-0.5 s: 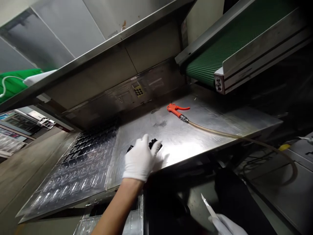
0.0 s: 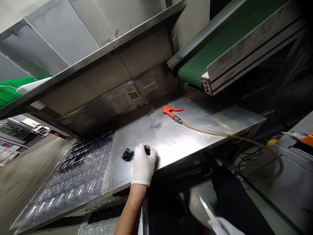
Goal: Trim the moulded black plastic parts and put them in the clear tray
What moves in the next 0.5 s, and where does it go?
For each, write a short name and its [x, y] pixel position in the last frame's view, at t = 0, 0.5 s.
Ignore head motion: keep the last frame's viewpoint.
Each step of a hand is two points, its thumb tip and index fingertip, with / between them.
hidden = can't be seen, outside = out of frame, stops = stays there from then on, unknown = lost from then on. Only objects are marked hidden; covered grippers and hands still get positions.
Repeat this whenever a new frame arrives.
moulded black plastic part: [147, 151] [160, 210]
left hand: [151, 148]/[149, 147] [150, 192]/[159, 188]

